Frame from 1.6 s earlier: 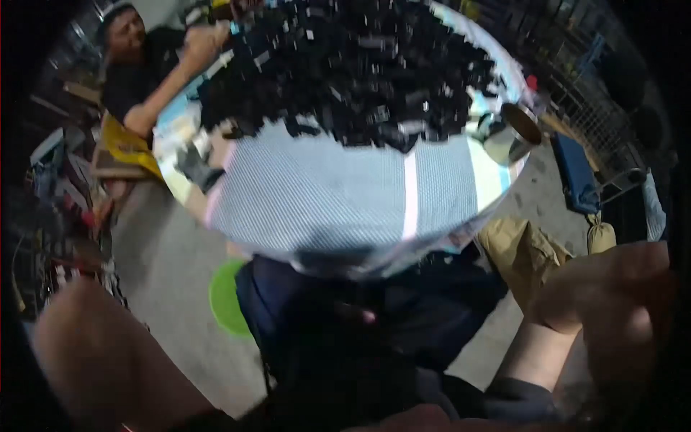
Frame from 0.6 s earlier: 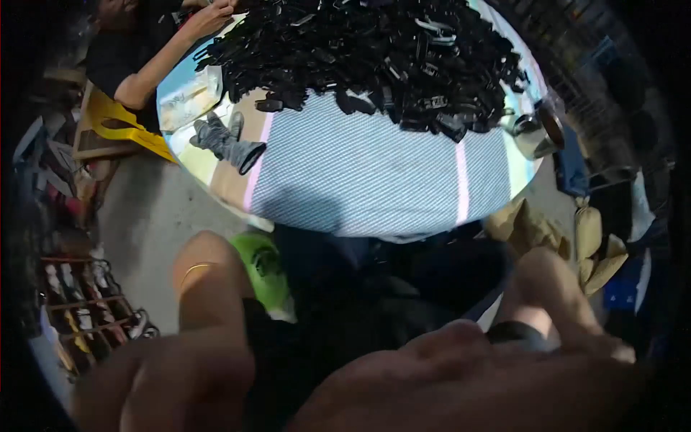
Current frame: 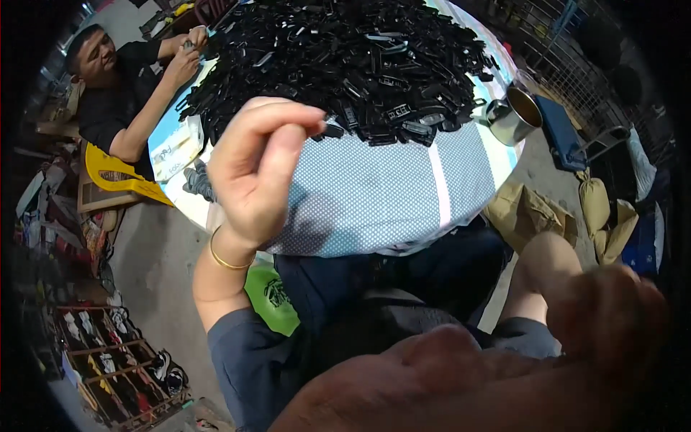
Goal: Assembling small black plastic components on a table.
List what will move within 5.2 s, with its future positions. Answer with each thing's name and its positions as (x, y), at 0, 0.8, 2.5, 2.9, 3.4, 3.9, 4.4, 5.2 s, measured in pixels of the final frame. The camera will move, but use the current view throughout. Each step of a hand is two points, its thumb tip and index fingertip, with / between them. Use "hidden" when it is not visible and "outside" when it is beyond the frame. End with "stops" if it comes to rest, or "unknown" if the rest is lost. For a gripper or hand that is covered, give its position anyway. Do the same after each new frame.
black plastic clip: hidden hidden (407, 155) (406, 155) (410, 159) (403, 165) (400, 191) (400, 191)
left hand: (288, 137)/(308, 122) (386, 154)/(390, 133) (397, 157)/(403, 138) (397, 161)/(402, 140) (398, 157)/(408, 139) (398, 156)/(408, 152) (419, 160)/(419, 137) (398, 164)/(401, 148)
right hand: (610, 403)/(598, 419) (399, 60)/(397, 47) (418, 154)/(407, 149) (416, 155)/(408, 154) (402, 174)/(401, 154) (403, 183)/(406, 179) (422, 92)/(422, 77) (418, 172)/(417, 155)

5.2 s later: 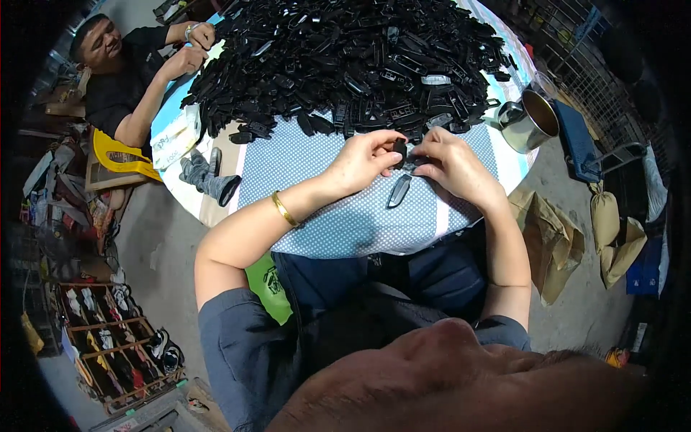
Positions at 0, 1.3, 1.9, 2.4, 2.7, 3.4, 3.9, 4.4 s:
black plastic clip: (402, 152) (407, 153) (433, 189) stops
black plastic clip: hidden hidden hidden (385, 138) (397, 134) (401, 145) (401, 147) (388, 186)
left hand: (400, 161)/(405, 144) (392, 148)/(406, 138) (361, 119)/(346, 93) (381, 146)/(389, 127) (388, 143)/(391, 119) (387, 138)/(397, 115) (390, 142)/(401, 133) (372, 129)/(357, 118)
right hand: (420, 172)/(421, 154) (399, 170)/(405, 156) (459, 116)/(461, 94) (426, 140)/(427, 116) (401, 152)/(405, 132) (394, 166)/(401, 148) (397, 165)/(403, 152) (439, 108)/(428, 93)

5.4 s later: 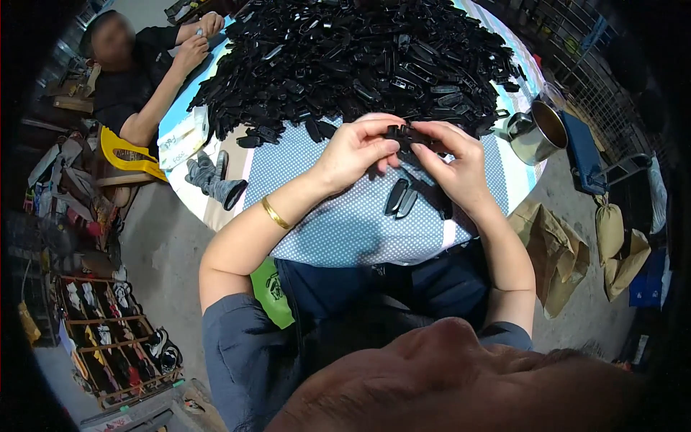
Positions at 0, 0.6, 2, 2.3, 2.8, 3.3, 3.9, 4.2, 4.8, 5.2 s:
black plastic clip: (401, 136) (404, 143) (373, 193) stops
black plastic clip: hidden hidden hidden hidden (386, 136) (394, 143) (398, 138) (398, 138) (403, 147) (381, 168)
left hand: (392, 147)/(403, 132) (394, 145)/(401, 125) (377, 146)/(367, 128) (378, 146)/(371, 130) (381, 124)/(397, 117) (401, 155)/(406, 138) (393, 152)/(396, 130) (397, 149)/(401, 127) (393, 141)/(405, 132) (339, 124)/(349, 113)
right hand: (417, 147)/(416, 124) (404, 155)/(412, 138) (386, 126)/(374, 113) (389, 118)/(386, 110) (421, 119)/(419, 94) (426, 133)/(420, 111) (413, 135)/(404, 132) (409, 140)/(411, 143) (397, 163)/(400, 150) (394, 184)/(403, 170)

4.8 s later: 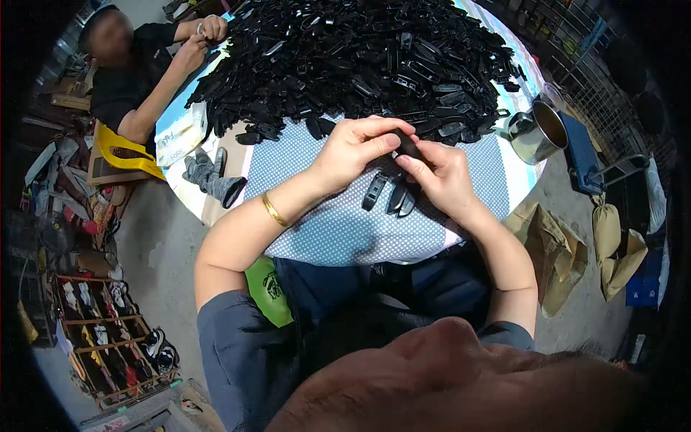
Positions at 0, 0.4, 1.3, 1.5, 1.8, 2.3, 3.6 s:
black plastic clip: (406, 146) (383, 166) stops
black plastic clip: hidden hidden (370, 135) (394, 132) (402, 132) (407, 134) (402, 148)
left hand: (395, 139)/(407, 131) (340, 122)/(350, 110) (368, 146)/(361, 129) (393, 144)/(391, 127) (401, 148)/(403, 126) (397, 144)/(402, 124) (392, 131)/(402, 126)
right hand: (399, 161)/(401, 149) (395, 182)/(404, 169) (431, 168)/(422, 134) (430, 144)/(429, 113) (414, 143)/(414, 123) (413, 150)/(416, 130) (400, 162)/(407, 142)

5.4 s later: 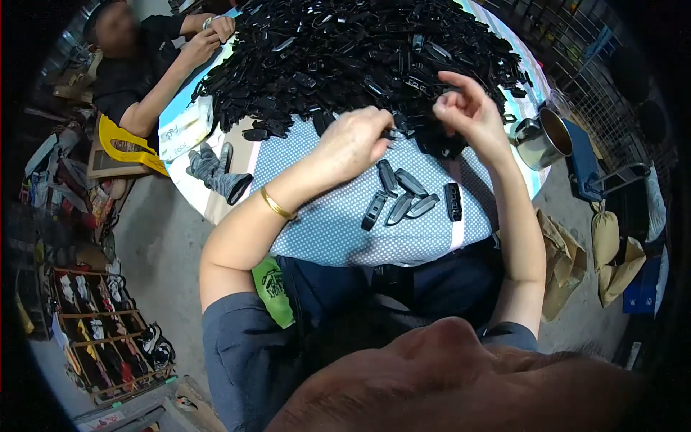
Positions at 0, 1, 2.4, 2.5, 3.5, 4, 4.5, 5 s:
black plastic clip: (391, 133) (411, 136) (417, 148) (415, 149) (392, 183) stops
left hand: (381, 143)/(386, 127) (409, 145)/(414, 131) (406, 140)/(418, 130) (406, 141)/(417, 130) (417, 149)/(417, 141) (402, 113)/(414, 110) (409, 122)/(417, 114) (412, 125)/(424, 115)
right hand: (437, 107)/(441, 75) (441, 140)/(431, 117) (406, 167)/(415, 158) (411, 164)/(418, 155) (447, 134)/(437, 94) (422, 138)/(425, 121) (424, 139)/(432, 123) (416, 149)/(420, 135)

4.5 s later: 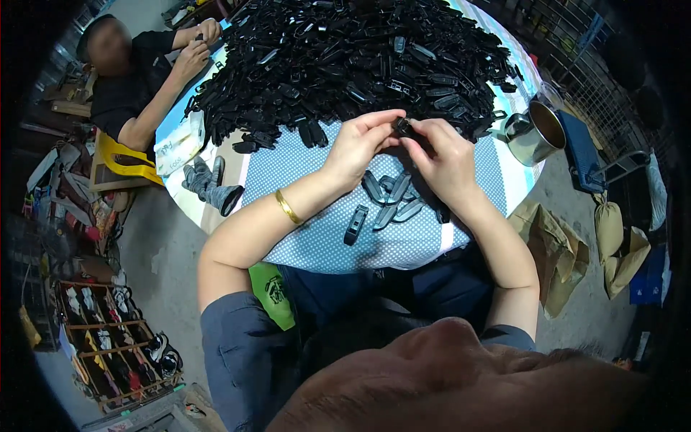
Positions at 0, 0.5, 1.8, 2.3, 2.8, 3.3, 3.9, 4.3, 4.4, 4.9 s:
black plastic clip: (402, 127) (406, 135) (384, 176) stops
black plastic clip: hidden hidden hidden (390, 118) (390, 116) (388, 116) (395, 114) (366, 132) (357, 155) (359, 176)
black plastic clip part: hidden hidden hidden hidden hidden hidden hidden hidden (384, 127) (386, 112)
left hand: (391, 126)/(400, 116) (393, 128)/(405, 117) (385, 145)/(385, 142) (379, 115)/(383, 111) (379, 113)/(384, 107) (377, 114)/(382, 103) (381, 110)/(390, 100) (378, 114)/(382, 109) (370, 138)/(372, 131) (388, 128)/(386, 136)
right hand: (407, 141)/(414, 125) (399, 152)/(404, 138) (403, 131)/(404, 124) (403, 113)/(401, 104) (403, 114)/(396, 103) (401, 116)/(396, 101) (387, 130)/(392, 116) (389, 136)/(390, 121) (393, 140)/(395, 121) (390, 128)/(390, 94)

